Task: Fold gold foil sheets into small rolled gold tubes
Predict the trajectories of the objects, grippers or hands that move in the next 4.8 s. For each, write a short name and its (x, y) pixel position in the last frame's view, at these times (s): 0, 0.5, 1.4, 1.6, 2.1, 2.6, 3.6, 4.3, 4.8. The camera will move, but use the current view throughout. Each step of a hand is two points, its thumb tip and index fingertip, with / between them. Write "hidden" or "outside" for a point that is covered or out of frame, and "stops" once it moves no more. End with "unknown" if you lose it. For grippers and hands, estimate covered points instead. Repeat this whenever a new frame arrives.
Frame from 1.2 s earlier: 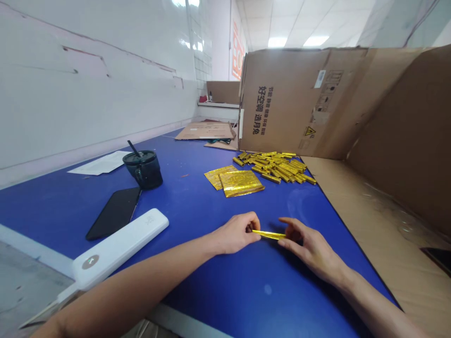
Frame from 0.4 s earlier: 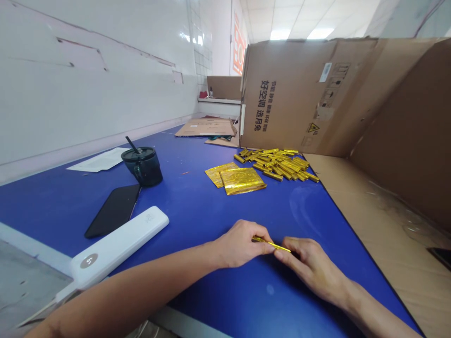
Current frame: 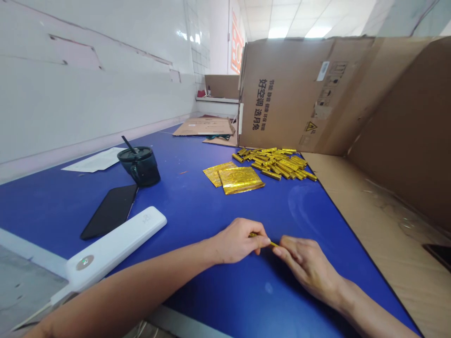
folded gold foil strip: (269, 242) (271, 242) (268, 237) (274, 239) (271, 237) (269, 230) (269, 237) (271, 246) (268, 238)
left hand: (268, 240)/(265, 248) (272, 238)/(267, 248) (263, 230)/(267, 230) (271, 238)/(272, 239) (267, 229)/(261, 239) (262, 214)/(255, 231) (261, 226)/(254, 236) (269, 245)/(259, 256) (261, 222)/(253, 242)
right hand: (275, 249)/(287, 266) (271, 246)/(277, 268) (274, 240)/(283, 261) (272, 245)/(278, 266) (271, 245)/(280, 270) (277, 241)/(287, 257) (279, 243)/(290, 267) (269, 254)/(282, 268) (275, 245)/(288, 267)

